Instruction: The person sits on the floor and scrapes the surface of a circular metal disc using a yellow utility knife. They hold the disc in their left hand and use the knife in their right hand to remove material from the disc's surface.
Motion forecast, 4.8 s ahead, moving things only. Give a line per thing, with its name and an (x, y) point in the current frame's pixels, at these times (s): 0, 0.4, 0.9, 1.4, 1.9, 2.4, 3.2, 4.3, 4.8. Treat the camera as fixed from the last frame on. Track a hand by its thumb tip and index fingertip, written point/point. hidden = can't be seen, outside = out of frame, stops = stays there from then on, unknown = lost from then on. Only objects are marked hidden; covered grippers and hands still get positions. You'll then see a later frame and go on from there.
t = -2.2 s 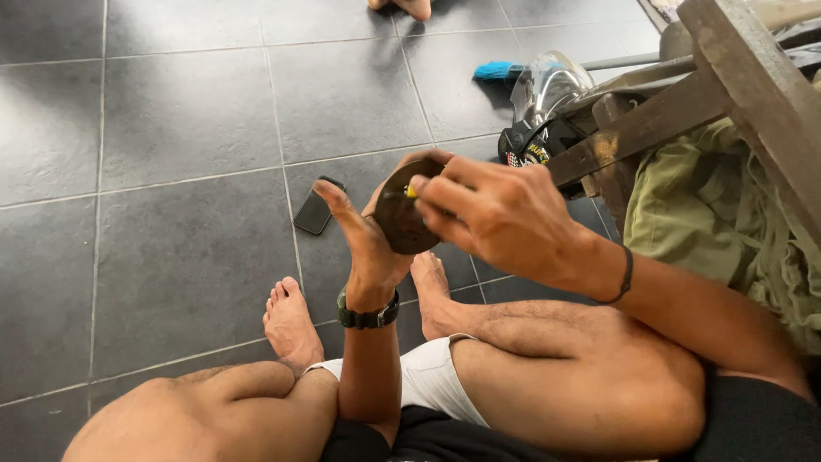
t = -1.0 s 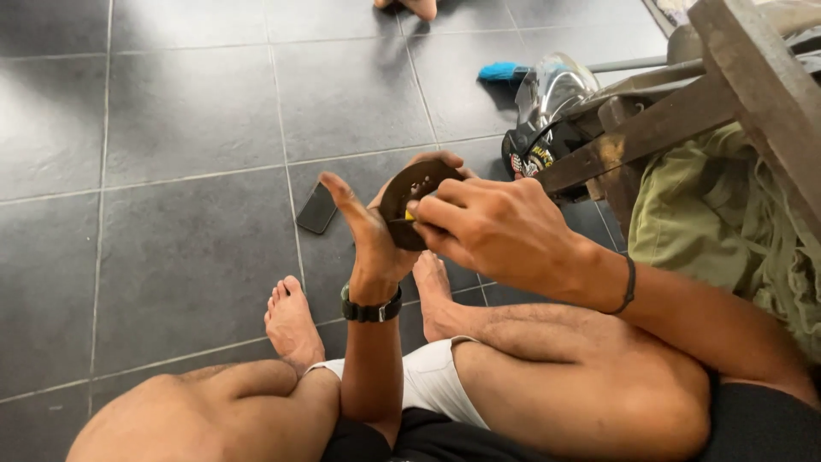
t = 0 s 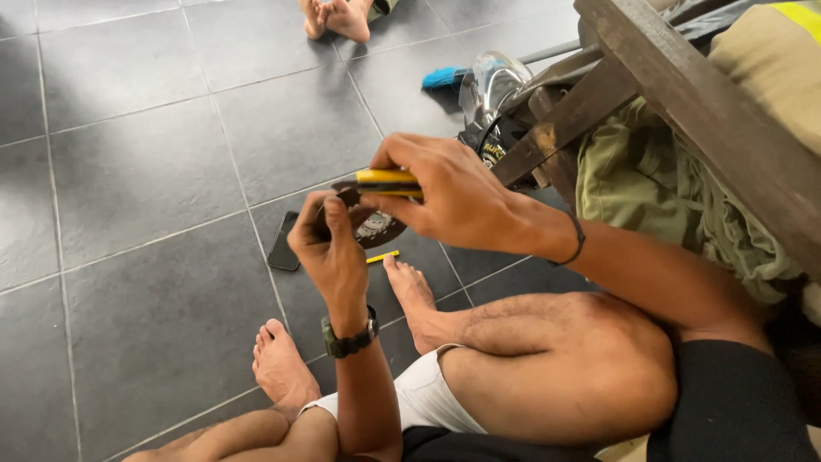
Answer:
dark metal ring disc: (362, 214) (369, 204) (367, 217) (354, 200) (356, 198) (354, 204) (357, 206) stops
yellow utility knife: (391, 184) (398, 168) (398, 174) (392, 166) (384, 179) (376, 200) stops
left hand: (328, 200)/(356, 201) (338, 193)/(348, 194) (255, 203)/(331, 164) (299, 197)/(333, 156) (306, 203)/(334, 157) (311, 204)/(331, 163) (315, 204)/(344, 170) (314, 207)/(344, 175) (318, 206)/(346, 176)
right hand: (366, 199)/(376, 179) (369, 180)/(379, 169) (367, 191)/(377, 179) (372, 180)/(356, 146) (372, 183)/(363, 172) (365, 203)/(360, 185) (360, 212)/(361, 196) (361, 216)/(361, 204) (364, 211)/(369, 204)

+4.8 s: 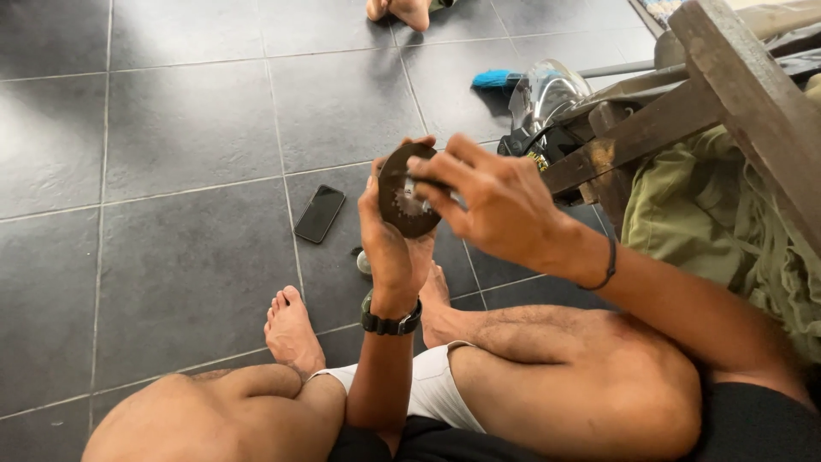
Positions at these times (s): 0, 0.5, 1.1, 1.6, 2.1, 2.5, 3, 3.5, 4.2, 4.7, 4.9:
yellow utility knife: (434, 185) (438, 170) (434, 191) (429, 196) (432, 192) (430, 193) (424, 196) (425, 199) (437, 181) (436, 181) (437, 172)
left hand: (370, 178)/(402, 153) (370, 179)/(404, 157) (371, 179)/(404, 152) (368, 179)/(399, 155) (367, 183)/(399, 161) (365, 184)/(397, 160) (360, 181)/(394, 159) (361, 188)/(391, 164) (358, 189)/(387, 169) (363, 187)/(396, 171) (366, 188)/(397, 173)
right hand: (419, 189)/(424, 184) (422, 176)/(432, 169) (414, 198)/(422, 185) (416, 198)/(415, 183) (413, 192)/(421, 184) (412, 196)/(418, 185) (409, 199)/(414, 190) (411, 198)/(412, 186) (419, 178)/(422, 168) (419, 181)/(425, 174) (420, 175)/(426, 161)

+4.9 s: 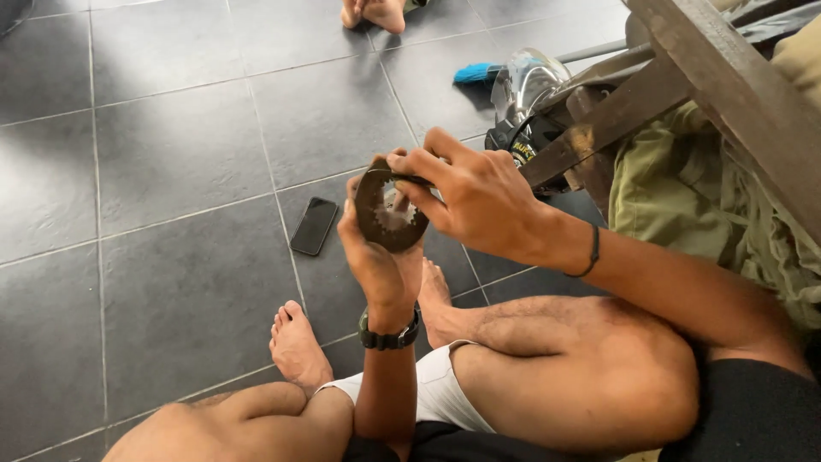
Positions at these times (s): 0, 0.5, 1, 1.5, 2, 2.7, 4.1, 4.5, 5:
yellow utility knife: (416, 181) (414, 187) (413, 197) (414, 203) (425, 199) (428, 192) (409, 213) (419, 195) (413, 207)
left hand: (348, 203)/(378, 185) (350, 198)/(380, 177) (350, 204)/(382, 177) (349, 199)/(382, 176) (347, 205)/(379, 168) stops
right hand: (399, 185)/(404, 171) (397, 194)/(408, 185) (398, 200)/(408, 196) (397, 205)/(401, 195) (400, 214)/(391, 193) (398, 208)/(391, 185) (393, 214)/(386, 191) (400, 200)/(398, 178) (396, 213)/(395, 187)

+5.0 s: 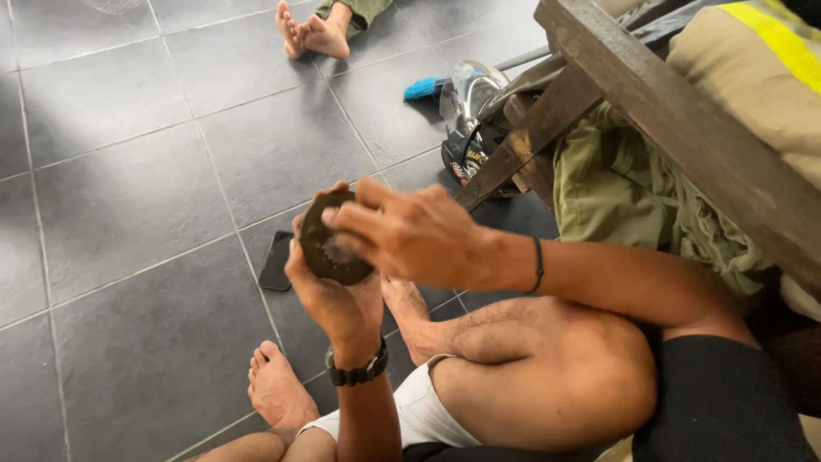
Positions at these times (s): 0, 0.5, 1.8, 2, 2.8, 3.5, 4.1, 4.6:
yellow utility knife: (355, 235) (366, 210) (372, 206) (374, 203) (352, 235) (358, 233) (365, 228) (357, 241)
left hand: (294, 241)/(322, 201) (293, 237)/(321, 192) (296, 238)/(326, 200) (295, 233)/(322, 204) (288, 235)/(326, 198) (299, 232)/(330, 198) (297, 232)/(326, 211) (258, 253)/(339, 204)
right hand: (339, 243)/(334, 218) (341, 234)/(332, 212) (345, 227)/(340, 208) (344, 222)/(338, 206) (339, 240)/(333, 219) (341, 240)/(335, 213) (340, 243)/(333, 225) (339, 249)/(337, 226)

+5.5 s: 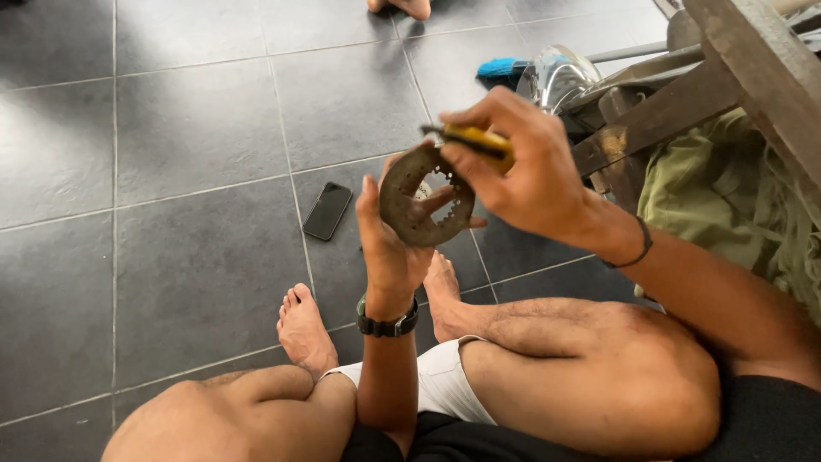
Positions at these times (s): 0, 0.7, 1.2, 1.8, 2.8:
dark metal ring disc: (427, 195) (409, 189) (396, 179) (417, 173) (373, 195)
yellow utility knife: (477, 141) (474, 120) (459, 171) (437, 223) (436, 192)
left hand: (367, 177)/(427, 151) (360, 164)/(404, 140) (334, 165)/(381, 138) (361, 159)/(414, 130) (326, 185)/(364, 145)
right hand: (445, 153)/(449, 133) (456, 124)/(454, 106) (431, 171)/(439, 159) (441, 208)/(435, 211) (419, 204)/(435, 195)

